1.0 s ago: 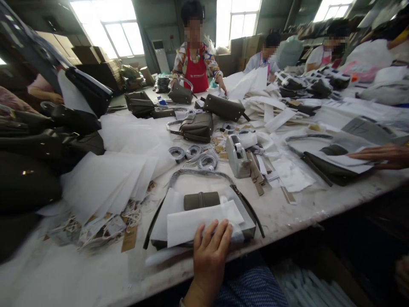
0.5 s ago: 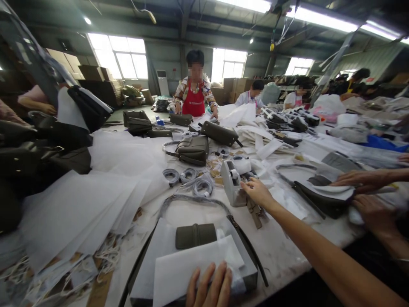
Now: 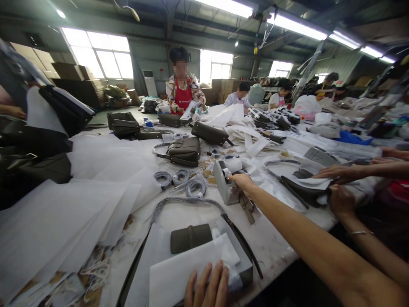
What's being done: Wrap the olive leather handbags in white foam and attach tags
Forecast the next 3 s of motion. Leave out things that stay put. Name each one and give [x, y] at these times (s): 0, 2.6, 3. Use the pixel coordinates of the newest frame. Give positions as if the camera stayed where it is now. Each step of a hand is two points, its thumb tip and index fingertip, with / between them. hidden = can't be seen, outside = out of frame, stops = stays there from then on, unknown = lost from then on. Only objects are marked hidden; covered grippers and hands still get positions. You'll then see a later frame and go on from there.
right hand: [226, 177]/[228, 180] [246, 196]/[241, 200] [241, 201]/[242, 207]

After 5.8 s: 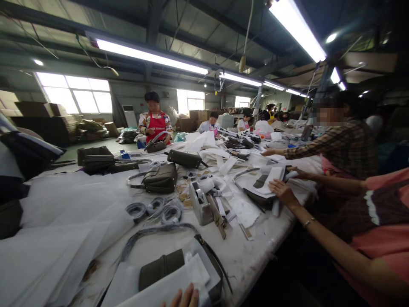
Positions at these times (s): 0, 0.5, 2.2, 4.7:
right hand: [268, 195]/[252, 202] [267, 295]/outside [184, 279]/[183, 266] [205, 293]/[189, 282]

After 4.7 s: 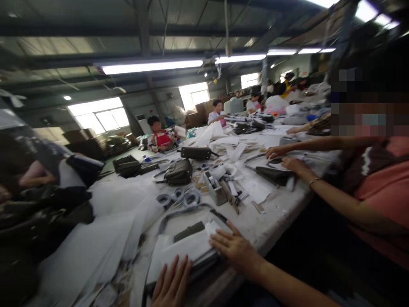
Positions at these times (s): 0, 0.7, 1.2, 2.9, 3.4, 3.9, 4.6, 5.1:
olive handbag with white foam wrap: [190, 246] [192, 246] [192, 244] hidden hidden [181, 230] [164, 227] [167, 226]
strip of clear tape: [213, 232] [212, 234] [212, 234] hidden hidden [189, 211] [167, 206] [173, 206]
strip of clear tape: hidden hidden hidden hidden [241, 192] [225, 269] [196, 271] hidden
left hand: [173, 288]/[191, 265] [178, 292]/[182, 266] [175, 281]/[181, 263] unknown
right hand: [223, 249]/[208, 243] [210, 272]/[212, 265] [203, 280]/[208, 275] [249, 189]/[245, 188] [246, 188]/[245, 191] [235, 262]/[229, 257] [187, 267]/[177, 246] [182, 227]/[182, 230]

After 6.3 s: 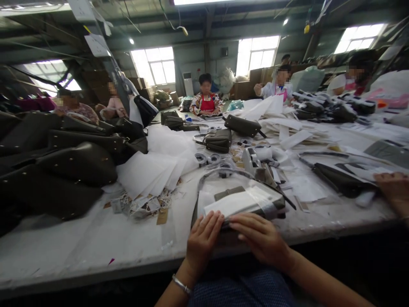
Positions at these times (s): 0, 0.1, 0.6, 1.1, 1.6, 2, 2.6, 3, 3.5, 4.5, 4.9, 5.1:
olive handbag with white foam wrap: [236, 205] [234, 213] [236, 210] stops
strip of clear tape: hidden hidden [214, 184] [208, 176] [204, 171] [209, 193] [218, 229] [218, 230] [220, 228] [221, 225] [220, 223] [220, 227]
left hand: [215, 229]/[223, 218] [218, 235]/[227, 224] [218, 235]/[227, 224] [219, 236]/[227, 223] [217, 235]/[227, 224] [217, 236]/[227, 223] [217, 237]/[219, 227] [213, 235]/[219, 223] [212, 235]/[220, 222] [218, 241]/[224, 226] [217, 236]/[225, 226] [218, 236]/[225, 226]
right hand: [241, 234]/[228, 224] [238, 206]/[229, 200] [208, 187]/[213, 187] [207, 179]/[208, 177] [201, 172]/[203, 174] [207, 195]/[204, 194] [226, 230]/[214, 228] [229, 238]/[218, 239] [238, 232]/[227, 217] [232, 231]/[222, 217] [235, 233]/[224, 220] [240, 263]/[225, 257]

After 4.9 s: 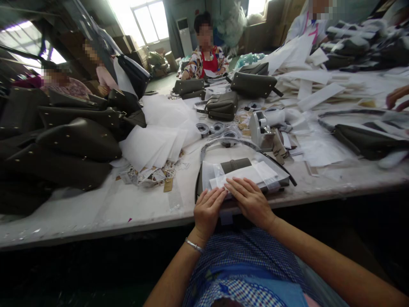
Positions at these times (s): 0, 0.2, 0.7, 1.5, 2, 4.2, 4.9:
strip of clear tape: [223, 189] [223, 193] [225, 195] [231, 213] [224, 185] [221, 183] [221, 183]
strip of clear tape: hidden hidden hidden hidden hidden [273, 136] [278, 147]
right hand: [237, 198]/[226, 187] [241, 221]/[227, 217] [232, 219]/[225, 219] [245, 226]/[232, 228] [233, 182]/[228, 185] [278, 138]/[273, 145] [282, 149]/[281, 156]

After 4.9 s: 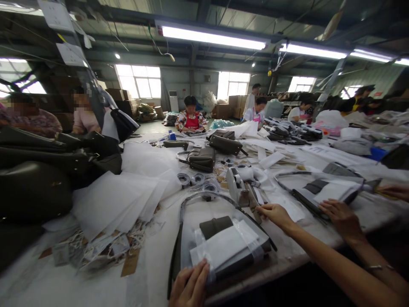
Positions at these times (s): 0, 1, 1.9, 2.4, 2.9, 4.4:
strip of clear tape: [253, 203] hidden hidden hidden [206, 261] [208, 253]

